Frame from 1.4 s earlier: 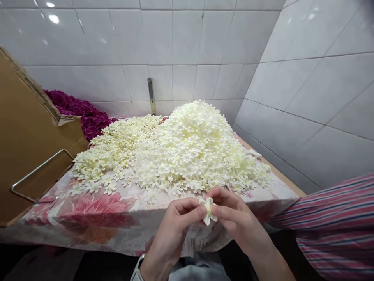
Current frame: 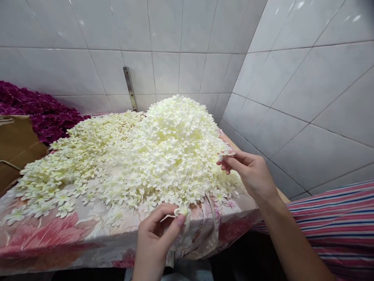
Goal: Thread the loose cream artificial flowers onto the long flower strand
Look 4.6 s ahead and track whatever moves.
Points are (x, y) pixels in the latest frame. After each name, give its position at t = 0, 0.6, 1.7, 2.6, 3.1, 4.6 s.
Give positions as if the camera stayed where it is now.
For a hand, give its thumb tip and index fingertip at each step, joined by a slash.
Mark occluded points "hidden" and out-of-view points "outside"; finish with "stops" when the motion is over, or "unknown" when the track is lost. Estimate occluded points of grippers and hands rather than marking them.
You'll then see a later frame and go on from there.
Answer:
cream artificial flower: (182, 212) (184, 214) (185, 215) (184, 218) (186, 221) (197, 221)
cream artificial flower: (227, 155) (228, 148) (228, 142) (222, 142) hidden hidden
left hand: (186, 213)/(180, 220) (187, 217)/(181, 225) (190, 217)/(184, 225) (188, 222)/(181, 228) (191, 222)/(185, 228) (203, 223)/(198, 229)
right hand: (223, 157)/(221, 162) (220, 149)/(217, 148) (221, 144)/(219, 142) (214, 144)/(229, 147) (219, 144)/(220, 140) (202, 233)/(206, 233)

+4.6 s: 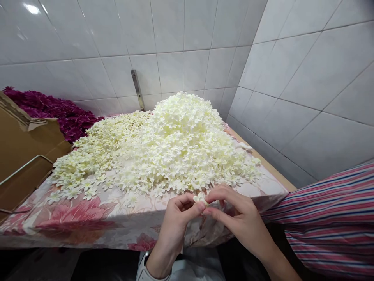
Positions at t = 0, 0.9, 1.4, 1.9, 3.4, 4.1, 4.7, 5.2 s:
cream artificial flower: (200, 200) (190, 198) (181, 196) (187, 197) (185, 188) (181, 190) (183, 187) (184, 193)
left hand: (206, 201)/(202, 207) (189, 197)/(188, 202) (184, 196)/(181, 203) (187, 199)/(186, 201) (188, 191)/(186, 196) (183, 187)/(182, 196) (183, 186)/(183, 191) (184, 189)/(185, 196)
right hand: (205, 208)/(208, 209) (199, 191)/(198, 196) (187, 201)/(189, 201) (189, 206)/(191, 198) (190, 194)/(189, 192) (189, 165)/(192, 165) (205, 146)/(205, 142) (195, 175)/(197, 181)

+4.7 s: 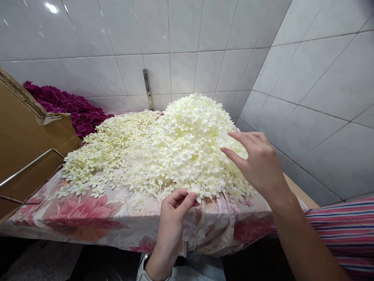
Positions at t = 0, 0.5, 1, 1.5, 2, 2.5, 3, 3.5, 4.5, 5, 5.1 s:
cream artificial flower: (195, 194) (196, 200) (197, 204) (199, 202) hidden hidden hidden hidden hidden hidden hidden
cream artificial flower: hidden hidden hidden hidden (213, 199) (190, 188) (189, 196) (179, 184) (189, 189) (187, 199) (186, 200)
left hand: (196, 193)/(194, 198) (197, 197)/(196, 204) (201, 206)/(194, 208) (201, 205)/(203, 209) (140, 160)/(137, 159) (180, 192)/(181, 182) (188, 199)/(187, 193) (177, 186)/(177, 184) (181, 192)/(182, 191) (189, 204)/(186, 210) (190, 205)/(186, 211)
right hand: (222, 153)/(221, 148) (210, 183)/(211, 189) (199, 208)/(204, 207) (199, 210)/(200, 202) (211, 198)/(207, 194) (184, 193)/(187, 197) (193, 198)/(189, 202) (187, 175)/(191, 182) (200, 192)/(192, 190) (195, 204)/(193, 204) (194, 205)/(193, 206)

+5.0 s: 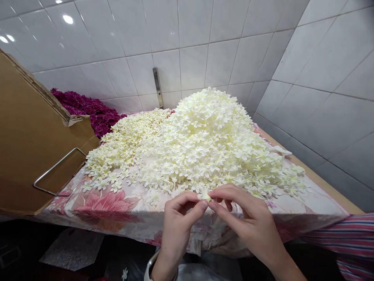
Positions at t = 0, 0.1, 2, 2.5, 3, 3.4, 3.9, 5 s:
cream artificial flower: (205, 197) (203, 197) (213, 205) (184, 204) (182, 208) (184, 210) (177, 204) (162, 203)
right hand: (213, 202)/(211, 202) (212, 203)/(211, 204) (211, 212)/(211, 206) (194, 206)/(186, 204) (190, 214)/(185, 213) (189, 210)/(187, 210) (180, 207)/(179, 201) (181, 193)/(176, 189)

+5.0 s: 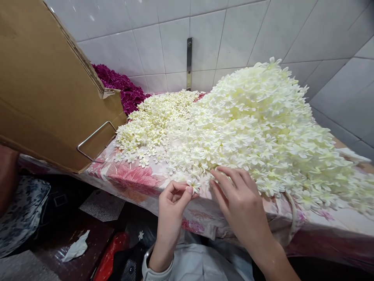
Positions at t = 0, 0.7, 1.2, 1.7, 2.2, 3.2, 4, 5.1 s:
cream artificial flower: hidden hidden hidden (224, 186) (211, 188) (190, 182) hidden hidden
cream artificial flower: hidden hidden hidden hidden hidden hidden (196, 181) (211, 181)
left hand: (194, 185)/(187, 192) (204, 193)/(200, 198) (194, 182)/(196, 180) (211, 191)/(215, 188) (208, 188)/(207, 193) (194, 184)/(184, 185) (180, 176)/(177, 172) (203, 186)/(209, 182)
right hand: (217, 179)/(210, 174) (211, 191)/(209, 198) (233, 182)/(233, 187) (234, 190)/(233, 195) (222, 193)/(217, 199) (220, 177)/(216, 174) (207, 175)/(201, 180) (216, 182)/(209, 183)

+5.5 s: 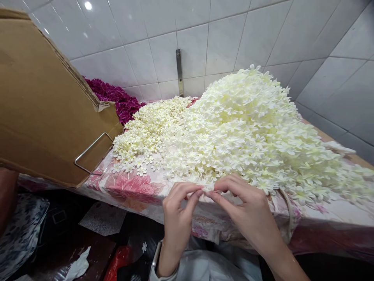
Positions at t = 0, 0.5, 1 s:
cream artificial flower: (207, 189) (203, 179) hidden
left hand: (194, 188)/(198, 190) (197, 185)/(202, 180) (198, 193)/(202, 185)
right hand: (213, 188)/(217, 199) (213, 179)/(205, 179) (225, 183)/(213, 179)

